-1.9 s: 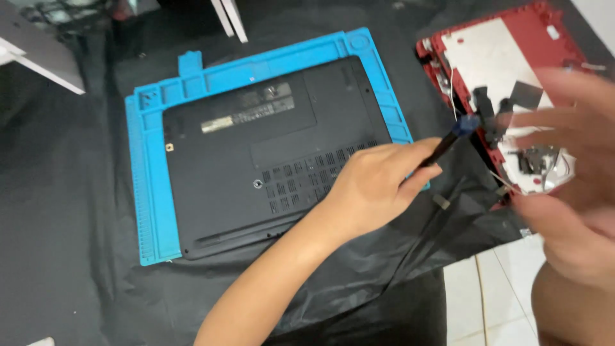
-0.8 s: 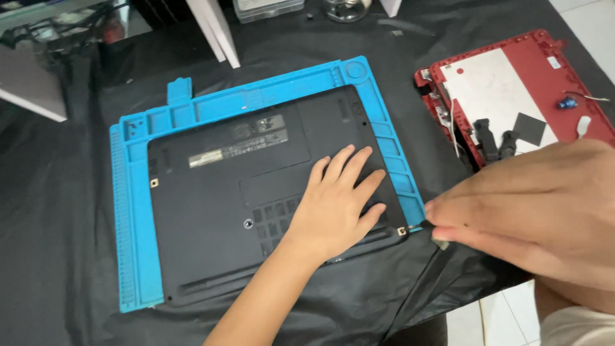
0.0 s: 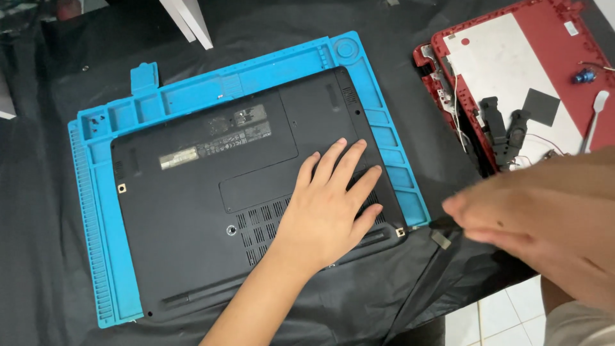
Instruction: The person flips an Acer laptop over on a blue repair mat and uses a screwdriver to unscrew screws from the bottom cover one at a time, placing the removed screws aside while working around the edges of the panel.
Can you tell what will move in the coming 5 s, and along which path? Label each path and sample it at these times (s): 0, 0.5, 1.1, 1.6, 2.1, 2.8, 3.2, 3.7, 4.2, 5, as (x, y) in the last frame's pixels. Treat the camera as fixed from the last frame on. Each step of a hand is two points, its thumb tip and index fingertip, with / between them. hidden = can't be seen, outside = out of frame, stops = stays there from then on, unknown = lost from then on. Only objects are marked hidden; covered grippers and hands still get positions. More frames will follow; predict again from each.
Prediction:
black precision screwdriver with blue cap: (440, 223) (436, 223) (444, 223) hidden hidden (419, 243) (426, 240) (435, 236) (445, 231) (439, 227)
left hand: (378, 209)/(374, 170) (375, 208)/(374, 169) (433, 233)/(434, 217) (442, 248)/(439, 229) (439, 249)/(441, 234) (433, 251)/(425, 239) (459, 266)/(461, 248) (459, 266)/(443, 241) (367, 189)/(370, 150) (422, 249)/(428, 238)
right hand: (467, 226)/(452, 195) (466, 234)/(463, 213) (447, 245)/(451, 217) (482, 264)/(452, 237) (461, 272)/(450, 242) (477, 277)/(448, 246) (494, 302)/(439, 253) (484, 288)/(438, 238) (456, 220)/(449, 195) (459, 266)/(405, 220)

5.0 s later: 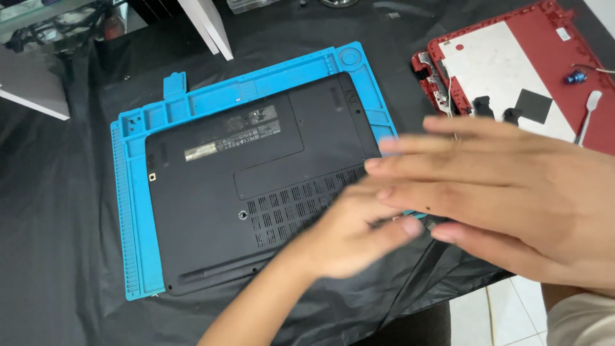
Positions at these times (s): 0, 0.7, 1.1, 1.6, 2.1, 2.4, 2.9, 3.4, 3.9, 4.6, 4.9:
black precision screwdriver with blue cap: (427, 202) (425, 201) (438, 206) (443, 210) (433, 206) (448, 198) (438, 202) (443, 203) (438, 204) (431, 207) (433, 205)
left hand: (414, 225)/(421, 215) (424, 214)/(422, 187) (433, 220)/(428, 202) (433, 222)/(424, 207) (440, 220)/(429, 200) (400, 227)/(410, 156) (396, 223)/(413, 186) (430, 219)/(427, 207) (441, 224)/(432, 208) (439, 218)/(435, 191) (444, 213)/(428, 190)
right hand: (442, 231)/(388, 185) (451, 198)/(433, 165) (453, 220)/(433, 160) (450, 227)/(429, 185) (465, 214)/(437, 160) (468, 202)/(438, 163) (478, 199)/(459, 190) (461, 199)/(441, 161) (463, 220)/(424, 194) (462, 222)/(426, 174) (456, 236)/(421, 174)

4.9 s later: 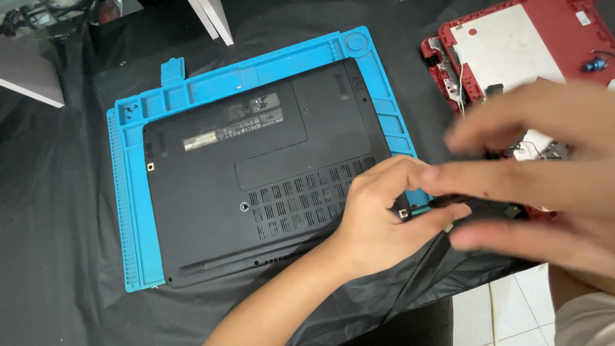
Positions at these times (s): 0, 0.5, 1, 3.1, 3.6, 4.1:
black precision screwdriver with blue cap: (444, 201) (438, 204) (445, 211) hidden (449, 92) (467, 103)
left hand: (456, 209)/(440, 185) (456, 215)/(446, 194) (446, 226)/(439, 183) (124, 125)/(123, 118) (136, 134)/(138, 122) (127, 128)/(129, 123)
right hand: (469, 234)/(434, 169) (479, 211)/(438, 184) (474, 209)/(436, 193) unknown

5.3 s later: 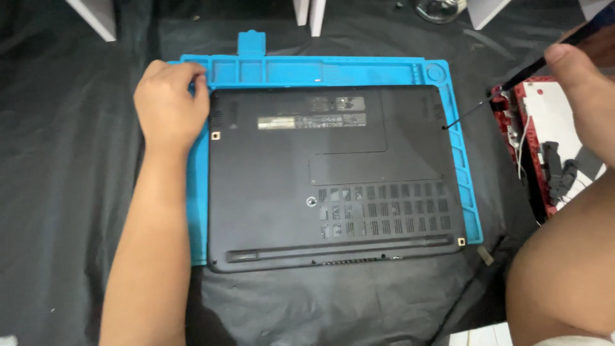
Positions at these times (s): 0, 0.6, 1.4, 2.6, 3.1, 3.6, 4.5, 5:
black precision screwdriver with blue cap: (519, 79) (518, 75) (518, 78) (509, 85) (515, 83) (521, 82) (538, 89) (529, 81)
left hand: (194, 77)/(197, 73) (198, 83)/(200, 77) (199, 83)/(201, 76) (206, 84)/(207, 79) (206, 83)/(206, 79) (200, 71)/(202, 65) (506, 95)/(508, 79) (521, 97)/(512, 77)
right hand: (560, 54)/(543, 68) (558, 55)/(564, 55) (577, 55)/(564, 51) (566, 57)/(549, 59) unknown

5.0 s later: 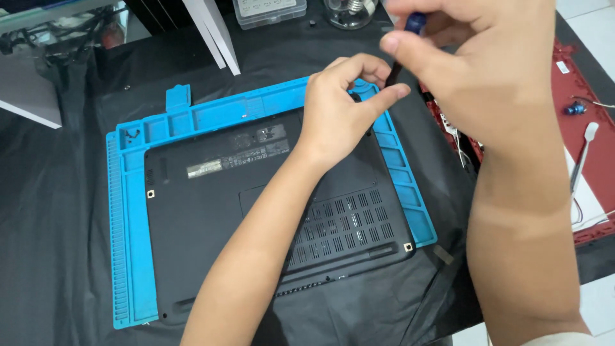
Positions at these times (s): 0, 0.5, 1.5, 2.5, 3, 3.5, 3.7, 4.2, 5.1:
black precision screwdriver with blue cap: (393, 74) (389, 74) (423, 58) hidden hidden hidden (397, 41) (399, 39) (363, 52)
left hand: (403, 88)/(392, 70) (394, 91)/(399, 69) (350, 110)/(360, 90) (206, 116)/(205, 112) (127, 127)/(125, 125) (237, 140)/(230, 121) (328, 172)/(329, 128) (346, 160)/(338, 113) (344, 160)/(336, 113)
right hand: (401, 47)/(401, 15) (406, 48)/(403, 27) (498, 27)/(490, 8) unknown

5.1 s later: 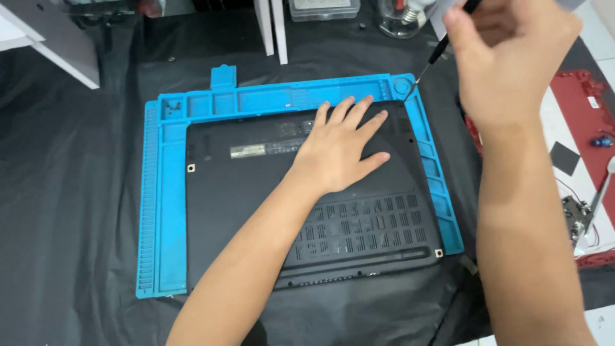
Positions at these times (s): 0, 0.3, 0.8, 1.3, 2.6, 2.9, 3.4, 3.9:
black precision screwdriver with blue cap: (438, 51) (435, 40) (446, 44) (449, 39) (450, 33) (454, 32) (457, 29) (450, 31)
right hand: (461, 20)/(468, 9) outside (460, 12)/outside (486, 6)/(498, 3) (482, 7)/(493, 14) outside outside outside

